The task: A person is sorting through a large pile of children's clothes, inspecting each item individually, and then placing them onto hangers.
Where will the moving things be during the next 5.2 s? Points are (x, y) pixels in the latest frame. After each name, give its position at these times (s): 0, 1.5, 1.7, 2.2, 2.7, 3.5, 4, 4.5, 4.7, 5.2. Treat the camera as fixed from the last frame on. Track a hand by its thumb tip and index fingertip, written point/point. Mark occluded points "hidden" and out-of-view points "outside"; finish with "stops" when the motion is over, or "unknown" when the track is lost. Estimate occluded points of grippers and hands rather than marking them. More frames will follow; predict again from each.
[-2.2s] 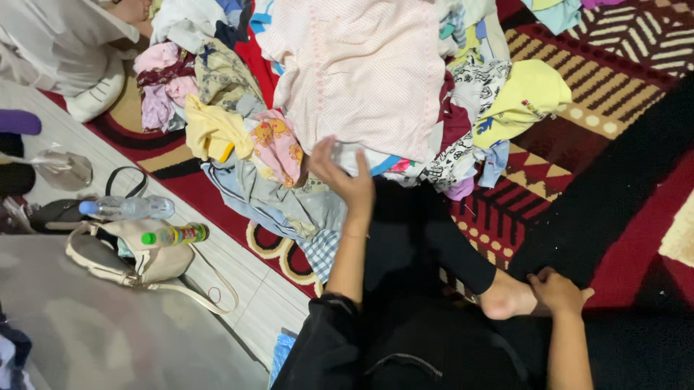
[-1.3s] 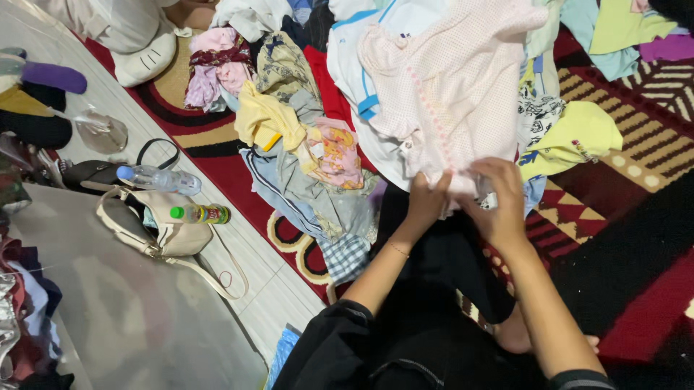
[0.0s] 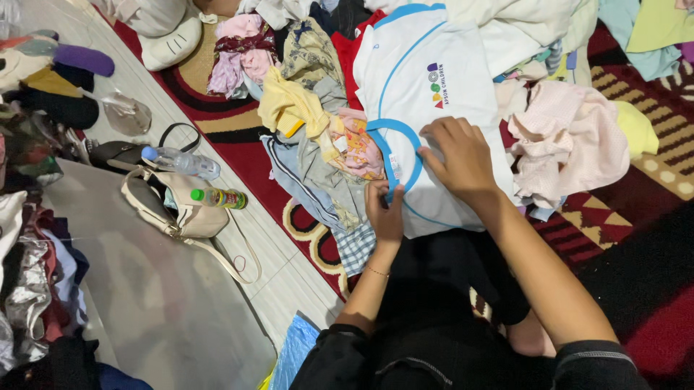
white T-shirt with blue trim: (432, 119) (625, 286) (562, 192) (496, 175) (512, 178) (495, 181) (472, 186) (479, 198) (479, 206) (498, 226)
left hand: (400, 185)/(389, 191) (493, 184)/(508, 176) (489, 116)/(481, 82) (442, 198)/(426, 197) (416, 196)/(417, 200) (414, 180)/(395, 169) (384, 187)/(360, 182) (501, 137)/(503, 116) (497, 157)/(494, 146) (491, 199)/(476, 195)
right hand: (422, 149)/(423, 134) outside (684, 163)/outside (519, 225)/(522, 227) (570, 245)/(582, 244) (543, 250)/(545, 242) (571, 155)/(584, 143) (544, 158)/(558, 152) (566, 171)/(573, 164) (568, 197)/(572, 189)

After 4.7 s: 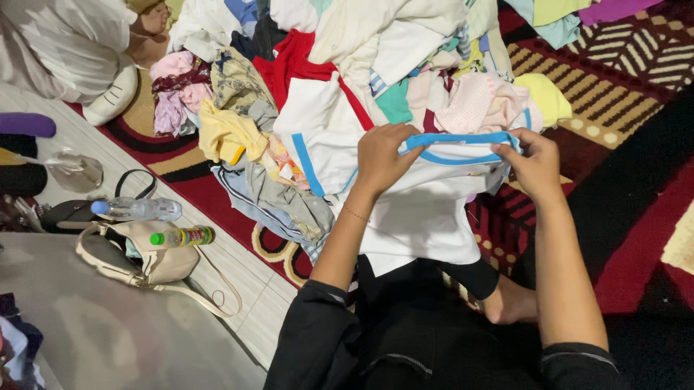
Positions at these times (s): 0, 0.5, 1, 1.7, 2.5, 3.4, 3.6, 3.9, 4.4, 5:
white T-shirt with blue trim: (418, 195) (431, 213) (422, 224) (424, 226) (426, 223) (427, 214) (429, 214) (430, 212) (425, 218) (425, 212)
left hand: (423, 146)/(419, 137) (424, 187)/(408, 187) (443, 203)/(440, 190) (422, 206)/(436, 190) (410, 186)/(420, 174) (372, 172)/(371, 176) (388, 183)/(394, 183) (405, 192)/(403, 165) (384, 184)/(376, 183) (374, 170)/(372, 158)
right hand: (495, 146)/(499, 138) (497, 170)/(499, 162) (450, 195)/(453, 172) (464, 193)/(461, 188) (450, 198)/(458, 200) (504, 174)/(522, 157) (502, 177)/(529, 154) (501, 180)/(512, 155) (490, 184)/(492, 183) (492, 185)/(506, 176)

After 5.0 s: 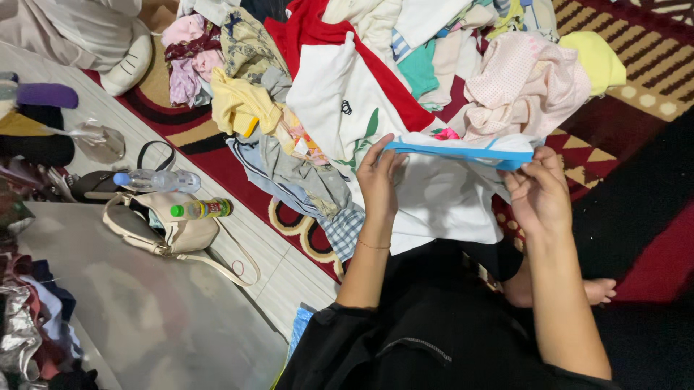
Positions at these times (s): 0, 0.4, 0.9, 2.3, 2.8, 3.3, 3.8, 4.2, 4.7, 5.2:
pale pink knit top: (523, 85) (523, 85) (523, 85) (523, 85) (523, 85) (523, 85) (523, 85) (536, 79) (497, 26) (550, 93)
white T-shirt with blue trim: (445, 195) (445, 198) (446, 198) (447, 196) (457, 208) (603, 206) (592, 210) (579, 206) (604, 223) (609, 228)
left hand: (392, 150)/(390, 137) (402, 157)/(404, 153) (406, 156)/(407, 155) (408, 159)/(404, 142) (426, 185)/(422, 169) (559, 90)/(567, 75) (510, 203)/(496, 197) (540, 124)/(510, 111) (499, 81)/(489, 65) (545, 237)/(532, 233)
right hand: (521, 168)/(537, 158) (520, 170)/(537, 148) (529, 189)/(527, 157) (545, 161)/(545, 143) (565, 177)/(566, 161) outside (652, 255)/(670, 263) (665, 256)/(662, 255) (688, 275)/(690, 279) (679, 272)/(671, 271)

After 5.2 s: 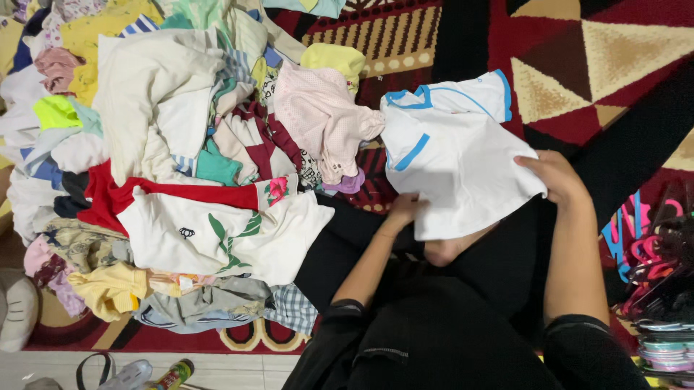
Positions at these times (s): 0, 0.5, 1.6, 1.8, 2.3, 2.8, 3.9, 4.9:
white T-shirt with blue trim: (458, 160) (491, 70) (449, 151) (449, 149) (447, 148) (463, 152) (451, 150) (434, 179)
left hand: (428, 198)/(420, 200) (373, 68)/(348, 46) (383, 161)/(380, 165) (373, 163)/(371, 169) (377, 170)/(375, 176) (381, 170)/(379, 176) (379, 171)/(377, 176) (381, 171)/(374, 168)
right hand: (517, 159)/(515, 161) (596, 55)/(613, 29) (515, 142)/(520, 148) (520, 144)/(531, 143) (476, 111)/(476, 108) (426, 83)/(429, 81) (514, 155)/(535, 158) (496, 175)/(516, 144)

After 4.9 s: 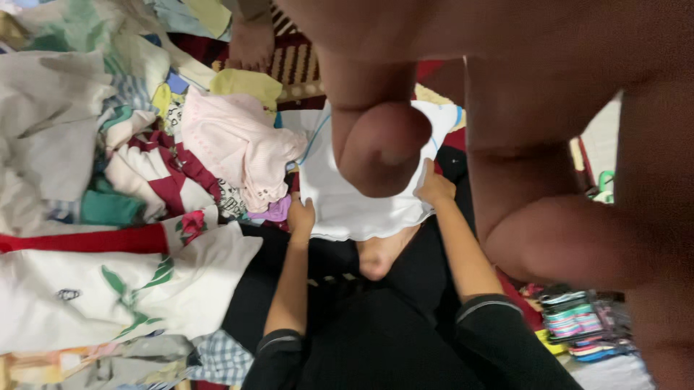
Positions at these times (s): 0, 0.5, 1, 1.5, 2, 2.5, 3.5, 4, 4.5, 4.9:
white T-shirt with blue trim: (358, 200) (359, 187) (361, 186) (360, 173) (361, 173) (359, 173) (368, 168) (368, 167) (378, 172) (375, 172)
left hand: (306, 198)/(299, 195) (306, 200)/(300, 197) (309, 200)/(301, 197) (310, 200)/(302, 197) (310, 199)/(301, 196) (308, 199)/(298, 196) (311, 199)/(305, 195) (311, 199)/(304, 195) (308, 205)/(303, 198) (337, 184)/(335, 170)
right hand: (412, 192)/(424, 163) (414, 193)/(426, 169) (418, 196)/(426, 162) (416, 193)/(427, 161) (414, 194)/(426, 160) (413, 193)/(422, 162) (413, 193)/(425, 162) (413, 195)/(424, 163) (441, 187)/(443, 167) (422, 186)/(420, 184)

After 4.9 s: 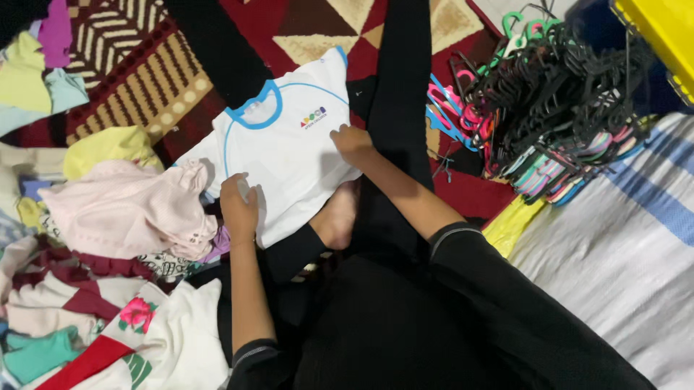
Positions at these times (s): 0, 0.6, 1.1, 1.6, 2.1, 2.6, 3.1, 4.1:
white T-shirt with blue trim: (287, 152) (286, 148) (286, 148) (286, 148) (285, 155) (289, 154) (279, 167) (260, 216)
black plastic hanger: hidden hidden (603, 117) (476, 59) (311, 134) (306, 134) (284, 121) (218, 196)
left hand: (255, 188)/(244, 177) (265, 192)/(246, 175) (261, 197)/(243, 180) (253, 210)/(238, 192) (228, 155)/(226, 148) (237, 119)/(225, 120) (231, 164)/(231, 159) (209, 261)/(223, 254)
right hand: (340, 137)/(338, 136) (625, 72)/(619, 60) (624, 129)/(625, 111) (483, 88)/(480, 56) (316, 133)/(311, 130) (312, 134)/(313, 135) (303, 119)/(295, 118) (204, 175)/(232, 188)

